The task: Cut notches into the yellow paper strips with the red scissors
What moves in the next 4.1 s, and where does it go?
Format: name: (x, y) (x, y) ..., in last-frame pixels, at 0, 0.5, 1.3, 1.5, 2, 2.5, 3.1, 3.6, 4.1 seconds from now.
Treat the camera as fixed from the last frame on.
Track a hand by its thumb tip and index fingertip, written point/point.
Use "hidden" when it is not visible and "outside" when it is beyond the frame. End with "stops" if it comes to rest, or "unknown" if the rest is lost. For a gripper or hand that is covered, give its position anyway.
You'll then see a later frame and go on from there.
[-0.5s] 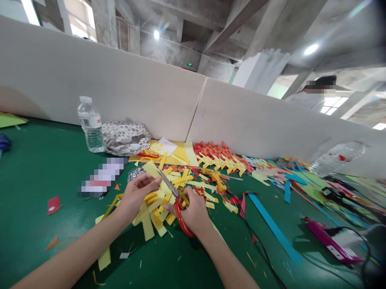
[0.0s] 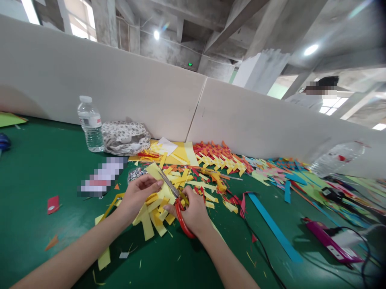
red-handled scissors: (179, 200) (179, 199) (180, 199) (179, 200) (180, 199) (183, 197) (186, 193) stops
pale yellow paper strip: (159, 177) (159, 178) (161, 180) (161, 180) (163, 183) stops

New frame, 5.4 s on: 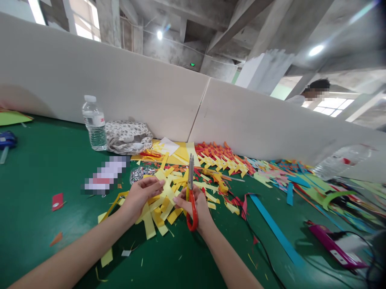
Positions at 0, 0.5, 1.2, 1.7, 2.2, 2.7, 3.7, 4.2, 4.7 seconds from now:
red-handled scissors: (191, 191) (190, 191) (202, 184) (209, 183) (215, 183) (213, 183) (206, 185) (204, 184) (195, 189)
pale yellow paper strip: (167, 185) (167, 187) (175, 183) (180, 187) (184, 189) (183, 190) (184, 188) (184, 192) (179, 188)
left hand: (163, 183)/(160, 182) (159, 176)/(158, 177) (161, 180)/(161, 179) (166, 185)/(167, 186) (173, 195)/(171, 195) (172, 195)/(173, 191) (175, 197)/(173, 193) (177, 204)/(176, 204) (177, 206)/(175, 205)
right hand: (174, 201)/(186, 193) (173, 202)/(185, 194) (188, 187)/(199, 185) (193, 184)/(202, 182) (198, 183)/(205, 181) (196, 184)/(204, 182) (189, 187)/(198, 185) (187, 189)/(198, 184) (177, 198)/(188, 189)

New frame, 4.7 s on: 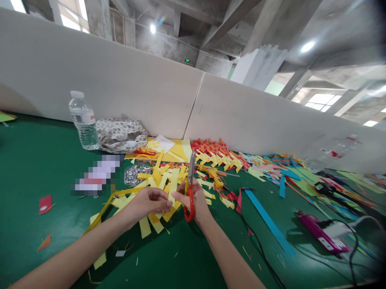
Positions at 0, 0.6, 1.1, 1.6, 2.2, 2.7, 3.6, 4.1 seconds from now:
red-handled scissors: (190, 185) (176, 195) (176, 195) (176, 196) (175, 196) (187, 187) (185, 190) (177, 193)
pale yellow paper strip: (174, 185) (149, 170) (149, 172) (148, 169) (149, 166) (161, 176) (154, 169) (138, 159)
left hand: (172, 203)/(170, 202) (159, 180)/(156, 180) (159, 181)/(158, 181) (161, 182)/(157, 182) (160, 181)/(155, 180) (168, 193)/(164, 191) (161, 182)/(158, 182) (149, 170)/(146, 170)
right hand: (172, 195)/(183, 186) (167, 207)/(177, 188) (166, 206)/(177, 188) (167, 206)/(177, 194) (168, 204)/(178, 198) (171, 194)/(181, 187) (173, 195)/(183, 187) (172, 201)/(179, 192)

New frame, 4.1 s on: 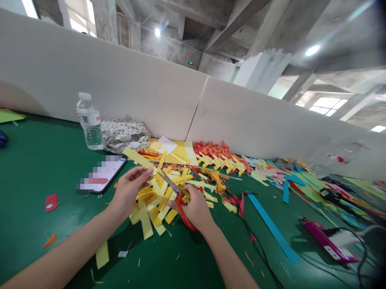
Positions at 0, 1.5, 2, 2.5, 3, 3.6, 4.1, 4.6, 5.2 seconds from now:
red-handled scissors: (180, 195) (179, 196) (187, 190) (187, 191) (178, 196) stops
pale yellow paper strip: (142, 161) (161, 174) (167, 181) (164, 178) (150, 166) (154, 171) stops
left hand: (153, 171)/(150, 171) (166, 189)/(163, 187) (172, 195)/(168, 194) (165, 185)/(164, 185) (152, 172)/(151, 170) (158, 178)/(156, 176) (159, 179)/(157, 178) (159, 179)/(157, 178) (156, 175)/(153, 174)

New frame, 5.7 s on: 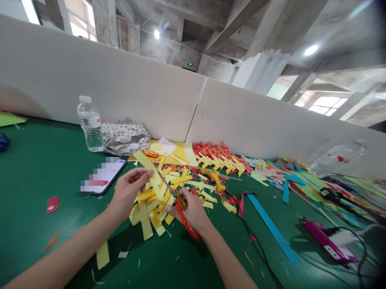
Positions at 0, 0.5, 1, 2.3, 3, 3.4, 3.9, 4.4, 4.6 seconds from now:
red-handled scissors: (177, 200) (178, 200) (178, 199) (178, 201) (180, 201) (191, 190) (185, 196) (183, 196) (180, 195)
pale yellow paper strip: (150, 168) (161, 178) (163, 180) (165, 183) (168, 185) (167, 185) (165, 191) (164, 190) (161, 190)
left hand: (153, 174)/(150, 172) (164, 185)/(162, 184) (166, 186)/(164, 186) (169, 193)/(167, 192) (171, 194)/(168, 195) (169, 193)/(168, 191) (163, 185)/(162, 184) (160, 181)/(160, 181) (159, 179)/(159, 180)
right hand: (169, 209)/(178, 203) (172, 207)/(179, 201) (171, 206)/(178, 200) (168, 207)/(179, 202) (170, 207)/(179, 204) (175, 195)/(186, 191) (167, 207)/(181, 195) (167, 206)/(179, 196) (170, 202)/(180, 197)

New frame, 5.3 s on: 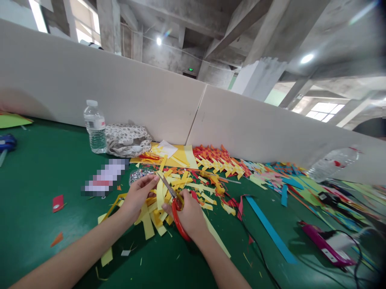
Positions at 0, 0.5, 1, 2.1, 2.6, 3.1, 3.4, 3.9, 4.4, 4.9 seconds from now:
red-handled scissors: (176, 200) (176, 200) (177, 199) (180, 196) (181, 196) (191, 191) (194, 191) (196, 190) (194, 191) (191, 194)
pale yellow paper strip: (160, 191) (162, 193) (162, 191) (166, 189) (168, 193) (167, 186) (168, 187) (169, 184) (167, 184) (164, 183)
left hand: (159, 178)/(160, 179) (163, 182)/(164, 182) (163, 182)/(164, 182) (165, 183)/(164, 184) (164, 184)/(163, 184) (156, 176)/(156, 177) (155, 175)/(155, 177) (160, 180)/(159, 178) (167, 187)/(166, 190) (168, 191)/(166, 190)
right hand: (168, 207)/(178, 199) (168, 206)/(178, 199) (167, 205)/(179, 202) (172, 202)/(182, 204) (165, 208)/(177, 198) (174, 198)/(184, 193) (176, 195)/(188, 191) (178, 193)/(188, 191) (176, 195)/(187, 192) (173, 199)/(185, 193)

